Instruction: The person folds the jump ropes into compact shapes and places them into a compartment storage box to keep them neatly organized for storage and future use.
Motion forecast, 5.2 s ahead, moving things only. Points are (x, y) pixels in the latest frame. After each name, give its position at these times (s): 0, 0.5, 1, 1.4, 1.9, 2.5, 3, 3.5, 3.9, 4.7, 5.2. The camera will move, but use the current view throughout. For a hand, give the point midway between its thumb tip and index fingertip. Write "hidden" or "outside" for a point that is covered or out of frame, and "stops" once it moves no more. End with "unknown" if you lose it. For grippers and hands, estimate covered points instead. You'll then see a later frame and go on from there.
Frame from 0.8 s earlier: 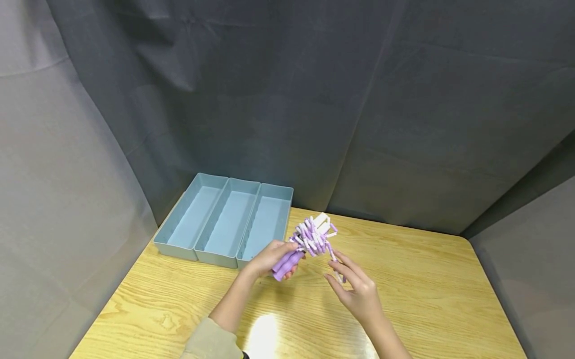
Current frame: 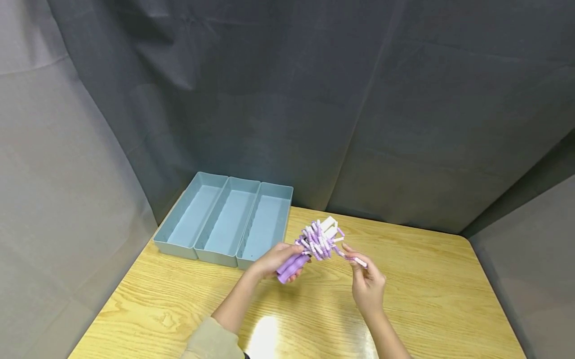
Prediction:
purple and white beaded jump rope: (311, 247) (316, 252) (321, 252) (321, 252) (319, 255) (320, 256) (320, 257) (322, 262) stops
left hand: (314, 253) (319, 258) (323, 259) (322, 258) (322, 260) (322, 262) (323, 263) stops
right hand: (355, 253) (375, 245) (370, 237) (360, 238) (358, 242) (357, 245) (358, 247) (361, 251) (358, 250) (362, 251) (363, 248)

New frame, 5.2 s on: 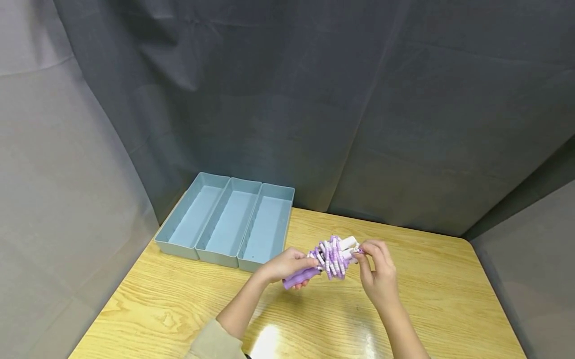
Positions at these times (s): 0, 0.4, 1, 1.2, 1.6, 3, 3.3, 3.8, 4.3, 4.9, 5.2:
purple and white beaded jump rope: (323, 262) (322, 256) (318, 256) (319, 260) (322, 263) (325, 276) (323, 276) (321, 275) (318, 272) (312, 265) (303, 256)
left hand: (322, 269) (321, 265) (317, 261) (318, 265) (320, 270) (323, 281) (321, 282) (318, 281) (317, 278) (312, 271) (304, 264)
right hand: (364, 250) (367, 251) (357, 261) (353, 262) (349, 258) (342, 237) (340, 239) (338, 240) (337, 236) (336, 227) (335, 227)

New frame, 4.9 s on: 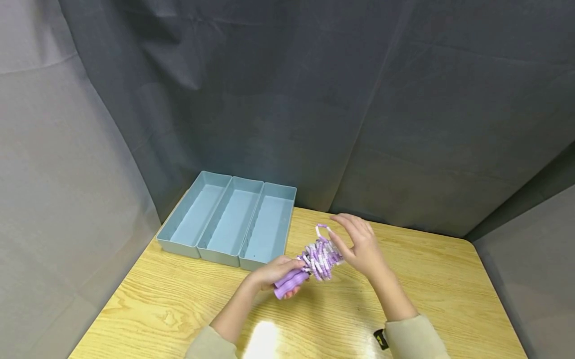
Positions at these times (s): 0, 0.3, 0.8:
purple and white beaded jump rope: (314, 264) (304, 255) (281, 238)
left hand: (314, 270) (306, 263) (287, 247)
right hand: (338, 226) (337, 225) (324, 228)

